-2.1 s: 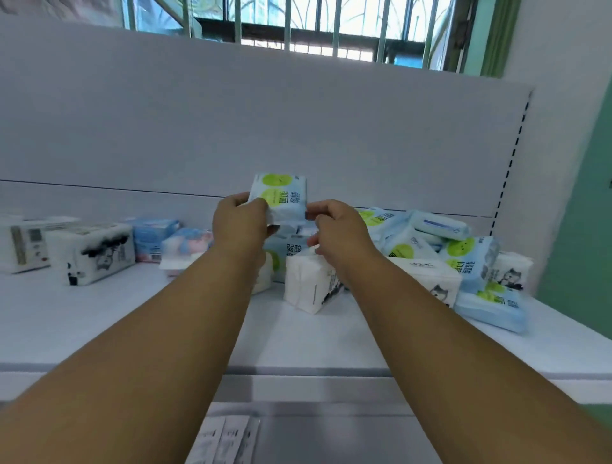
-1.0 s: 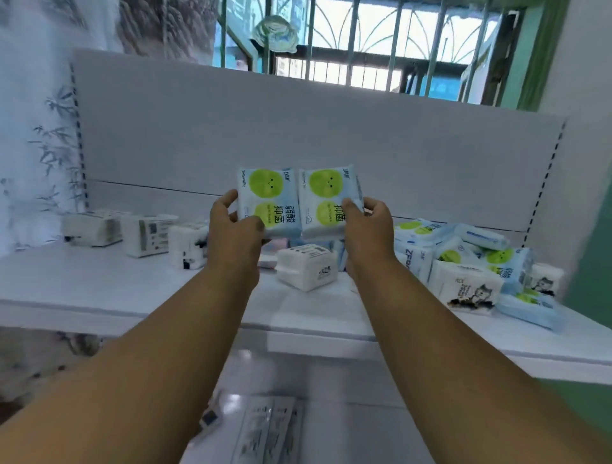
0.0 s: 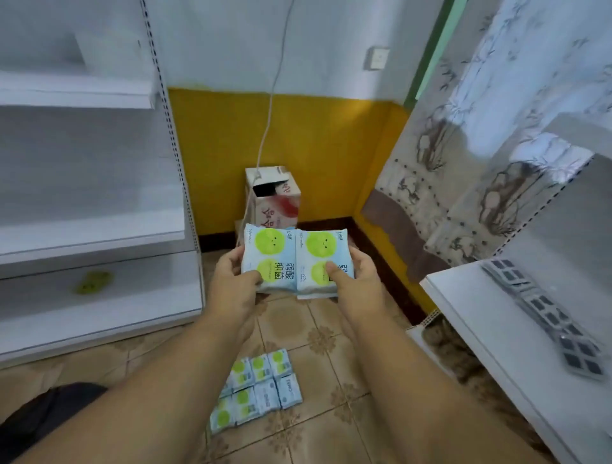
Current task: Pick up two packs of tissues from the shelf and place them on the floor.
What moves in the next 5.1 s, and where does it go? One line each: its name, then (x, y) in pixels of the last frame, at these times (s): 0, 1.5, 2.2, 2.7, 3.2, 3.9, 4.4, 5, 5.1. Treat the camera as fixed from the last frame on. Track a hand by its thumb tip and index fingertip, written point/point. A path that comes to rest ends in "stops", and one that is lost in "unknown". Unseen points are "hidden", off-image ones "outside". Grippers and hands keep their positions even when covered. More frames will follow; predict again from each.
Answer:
light blue tissue pack with green circles: (270, 257) (263, 364) hidden hidden hidden hidden hidden hidden hidden
light blue tissue pack with green circles: (322, 261) (283, 360) hidden hidden hidden hidden hidden hidden hidden
left hand: (258, 282)/(250, 250) (258, 369)/(252, 359) (316, 294)/(324, 281) outside unknown
right hand: (326, 266)/(340, 250) (280, 360)/(285, 358) (346, 292)/(357, 271) outside unknown

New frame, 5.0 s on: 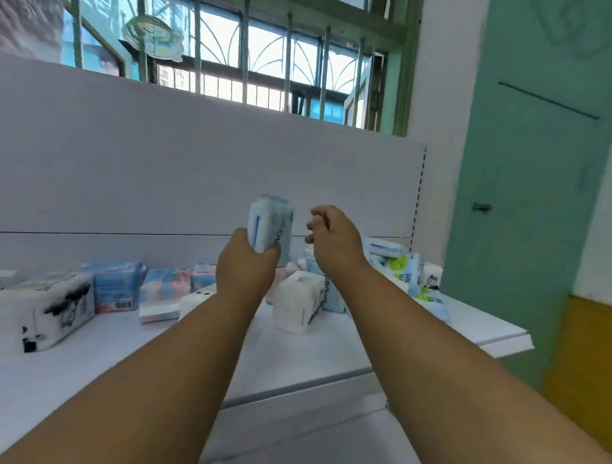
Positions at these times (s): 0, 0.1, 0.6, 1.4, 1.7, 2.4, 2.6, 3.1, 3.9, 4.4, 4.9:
light blue ZERO tissue pack: (271, 228) (289, 236) (323, 244) hidden hidden hidden hidden hidden hidden hidden hidden
light blue tissue pack with green circles: (327, 284) (327, 284) (319, 271) outside hidden hidden hidden hidden hidden hidden hidden
left hand: (277, 239)/(258, 233) (293, 244)/(272, 237) (304, 251)/(284, 243) outside unknown
right hand: (318, 217)/(309, 213) (339, 243)/(330, 240) (336, 277)/(331, 261) outside unknown

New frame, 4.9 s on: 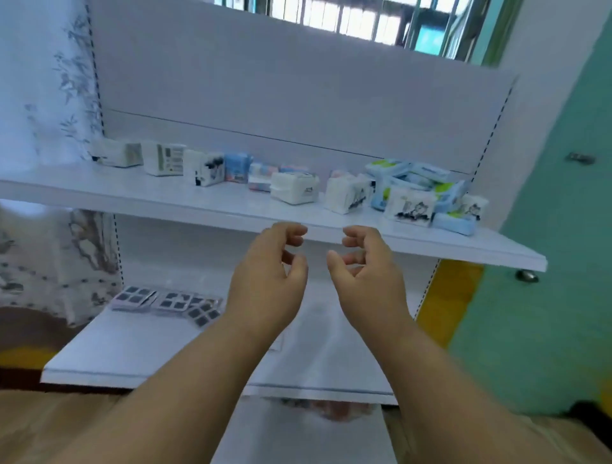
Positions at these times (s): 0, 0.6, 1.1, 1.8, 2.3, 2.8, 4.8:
light blue tissue pack with green circles: (406, 184) (406, 184) (397, 183) (364, 143) (326, 130) (70, 270) outside
light blue tissue pack with green circles: (387, 168) (387, 168) (387, 168) (379, 165) (369, 146) (162, 251) outside
left hand: (299, 250)/(305, 228) (400, 190)/(404, 178) (379, 182)/(375, 179) (358, 147)/(345, 147) (317, 142)/(308, 127) (51, 300)/(41, 282) outside
right hand: (330, 252)/(341, 231) (423, 201)/(427, 192) (421, 187)/(415, 191) (393, 155)/(390, 155) (371, 153)/(386, 145) (167, 263)/(188, 242) outside

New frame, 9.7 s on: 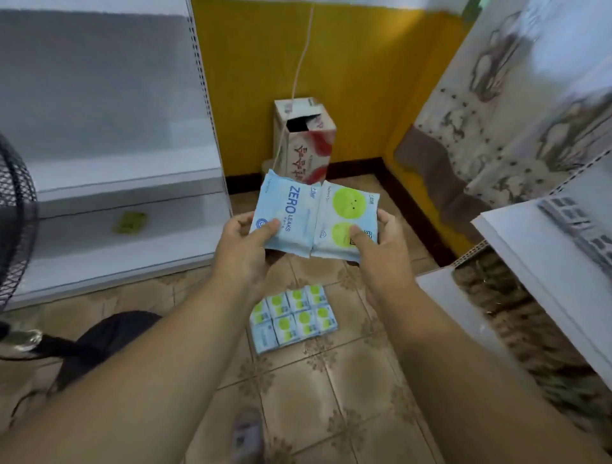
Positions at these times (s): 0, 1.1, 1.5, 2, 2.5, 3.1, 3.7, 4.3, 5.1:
light blue ZERO tissue pack: (287, 214) (261, 308) stops
light blue tissue pack with green circles: (346, 222) (281, 302) stops
left hand: (278, 222)/(266, 219) (257, 311)/(253, 311) (267, 301)/(266, 294) (377, 164)/(389, 149) unknown
right hand: (353, 225)/(368, 208) (285, 303)/(288, 298) (285, 287)/(291, 281) (415, 158)/(440, 121) unknown

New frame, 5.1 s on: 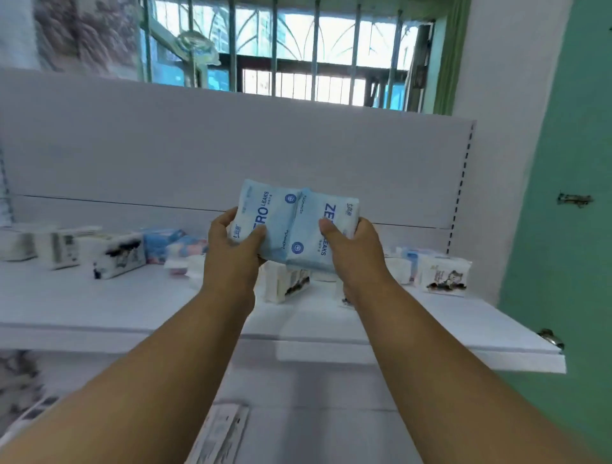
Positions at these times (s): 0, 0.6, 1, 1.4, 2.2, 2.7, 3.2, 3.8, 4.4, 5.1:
light blue ZERO tissue pack: (323, 231) outside hidden hidden hidden hidden hidden hidden hidden hidden
right hand: (323, 217)/(331, 221) outside unknown

